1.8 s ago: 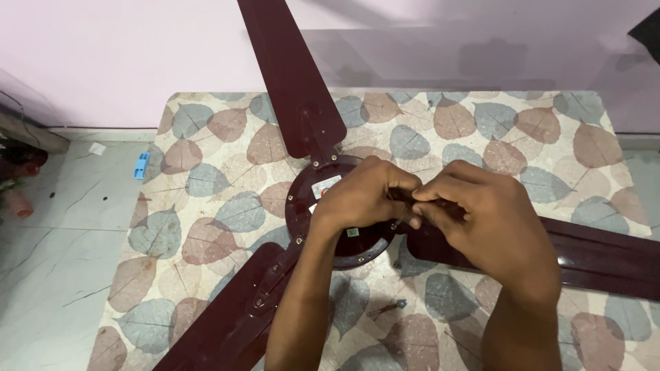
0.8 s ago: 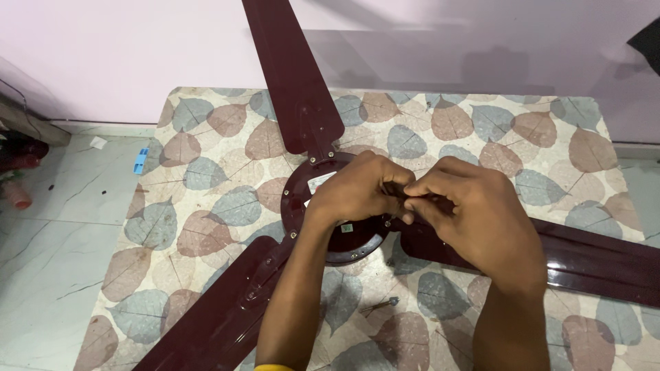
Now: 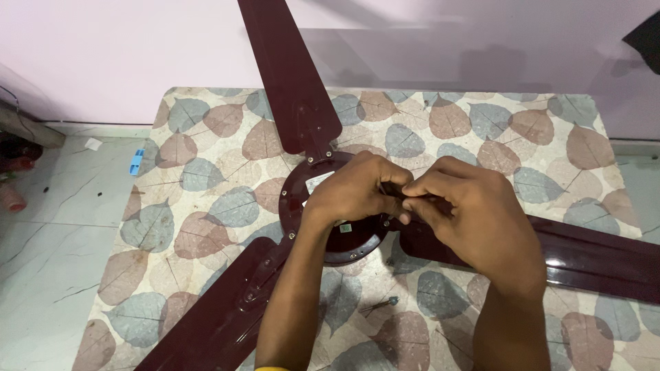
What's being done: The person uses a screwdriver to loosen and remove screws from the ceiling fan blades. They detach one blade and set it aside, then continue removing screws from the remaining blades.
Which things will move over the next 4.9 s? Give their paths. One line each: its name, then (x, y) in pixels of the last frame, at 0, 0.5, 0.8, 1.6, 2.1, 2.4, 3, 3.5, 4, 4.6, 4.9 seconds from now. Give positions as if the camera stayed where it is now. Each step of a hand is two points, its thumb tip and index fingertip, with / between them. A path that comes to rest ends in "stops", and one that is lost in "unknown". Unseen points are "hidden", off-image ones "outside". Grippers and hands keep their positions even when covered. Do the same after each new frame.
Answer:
left hand: (407, 217)/(404, 204) (404, 218)/(400, 204) (406, 220)/(404, 204) (409, 216)/(415, 205) (409, 217)/(411, 207) (409, 217)/(414, 206) (397, 218)/(414, 213) (403, 219)/(410, 212) (406, 217)/(421, 207) (402, 220)/(418, 208) (395, 218)/(412, 206)
right hand: (407, 203)/(405, 188) (409, 205)/(405, 191) (407, 206)/(405, 193) (408, 211)/(406, 199) (408, 212)/(404, 198) (407, 211)/(404, 199) (410, 226)/(404, 218) (417, 220)/(407, 218) (431, 217)/(411, 216) (430, 218)/(412, 219) (432, 223)/(413, 219)

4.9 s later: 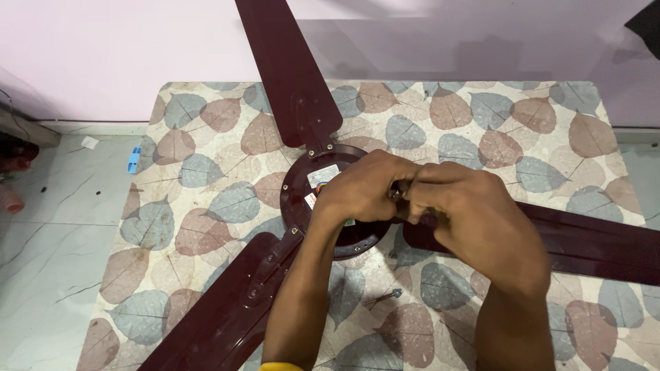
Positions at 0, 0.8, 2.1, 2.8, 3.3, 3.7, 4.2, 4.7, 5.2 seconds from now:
left hand: (396, 210)/(413, 198) (414, 216)/(403, 191) (407, 203)/(405, 196) (414, 209)/(404, 190) (416, 219)/(402, 189) (414, 205)/(417, 191) (410, 212)/(410, 193) (406, 204)/(405, 194) (411, 220)/(404, 196)
right hand: (433, 215)/(415, 212) (416, 196)/(419, 181) (420, 203)/(410, 190) (416, 192)/(424, 178) (416, 197)/(414, 176) (417, 197)/(415, 176) (417, 201)/(408, 181) (410, 200)/(415, 185) (418, 196)/(408, 183)

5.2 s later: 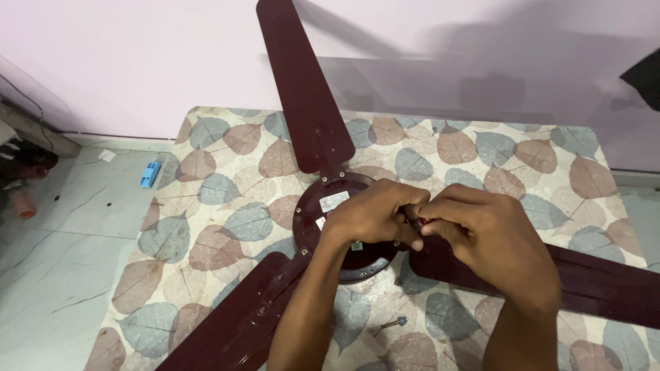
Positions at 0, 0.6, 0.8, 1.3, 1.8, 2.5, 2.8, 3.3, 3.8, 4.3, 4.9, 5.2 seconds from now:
left hand: (419, 248)/(412, 224) (422, 237)/(428, 221) (418, 230)/(428, 218) (406, 222)/(408, 214) (419, 235)/(406, 211) (421, 237)/(418, 215) (418, 236)/(415, 216) (426, 236)/(423, 210) (421, 220)/(426, 211) (422, 228)/(420, 210) (424, 218)/(424, 206) (421, 227)/(426, 213)
right hand: (427, 225)/(418, 212) (429, 222)/(417, 208) (423, 232)/(419, 216) (428, 224)/(414, 211) (421, 226)/(425, 198) (427, 227)/(417, 206) (430, 228)/(414, 204) (427, 221)/(417, 200) (431, 216)/(422, 197) (428, 217)/(419, 193) (427, 214)/(424, 202) (443, 219)/(415, 205)

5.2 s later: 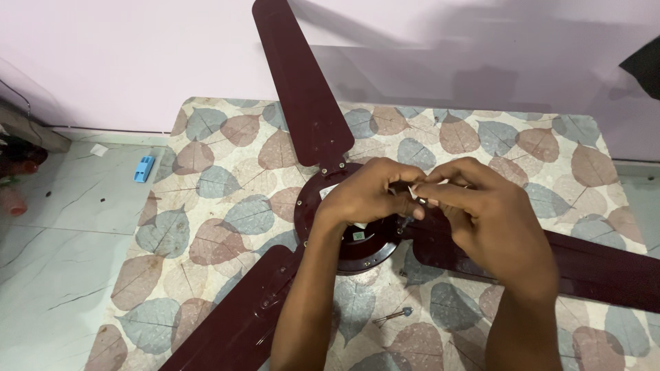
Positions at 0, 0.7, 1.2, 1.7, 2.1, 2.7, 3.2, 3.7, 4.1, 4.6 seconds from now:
left hand: (423, 214)/(427, 199) (425, 212)/(433, 201) (425, 214)/(430, 200) (423, 216)/(426, 202) (422, 216)/(426, 200) (422, 223)/(414, 203) (422, 223)/(425, 201) (423, 222)/(427, 204) (421, 223)/(423, 207) (422, 221)/(427, 201)
right hand: (445, 205)/(417, 191) (428, 203)/(419, 186) (427, 200)/(425, 183) (426, 209)/(419, 188) (435, 207)/(420, 191) (422, 201)/(419, 182) (427, 201)/(419, 183) (421, 202)/(416, 187) stops

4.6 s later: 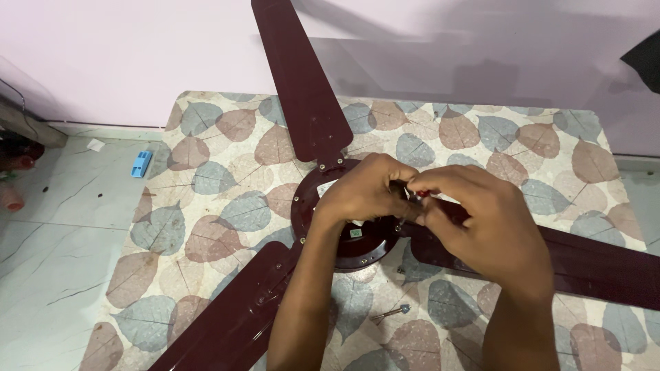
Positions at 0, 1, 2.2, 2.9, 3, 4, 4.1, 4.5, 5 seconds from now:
left hand: (420, 218)/(426, 199) (419, 225)/(429, 201) (422, 218)/(417, 198) (424, 222)/(428, 197) (424, 220)/(431, 197) (423, 225)/(420, 200) (421, 224)/(407, 200) (422, 227)/(412, 200) (421, 219)/(424, 198)

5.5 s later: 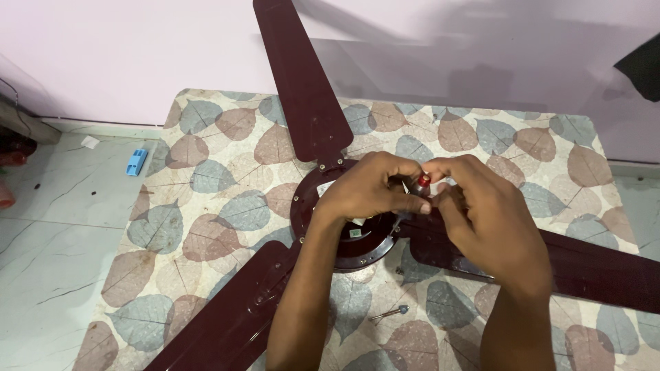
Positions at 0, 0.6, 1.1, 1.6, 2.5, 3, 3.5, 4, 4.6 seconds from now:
red-capped tester screwdriver: (415, 200) (400, 218) (394, 204) (392, 201) (391, 199) (391, 200) (390, 199) (394, 202) (402, 223)
small metal screw: (397, 228) (397, 228) (397, 233) (394, 230) (398, 240) (398, 254) (399, 269) (400, 288) (400, 288)
left hand: (429, 211)/(426, 197) (427, 213)/(426, 206) (420, 198)/(420, 185) (419, 190)/(414, 185) (417, 184)/(413, 184) (417, 184)/(411, 186) (418, 183)/(408, 188) (423, 195)/(421, 184) (421, 232)/(417, 205)
right hand: (442, 191)/(429, 167) (426, 213)/(435, 212) (401, 242)/(405, 229) (403, 239)/(406, 230) (408, 248)/(399, 240) (397, 294)/(394, 287) (392, 318)/(396, 305) (412, 236)/(424, 216) (404, 241)/(413, 234)

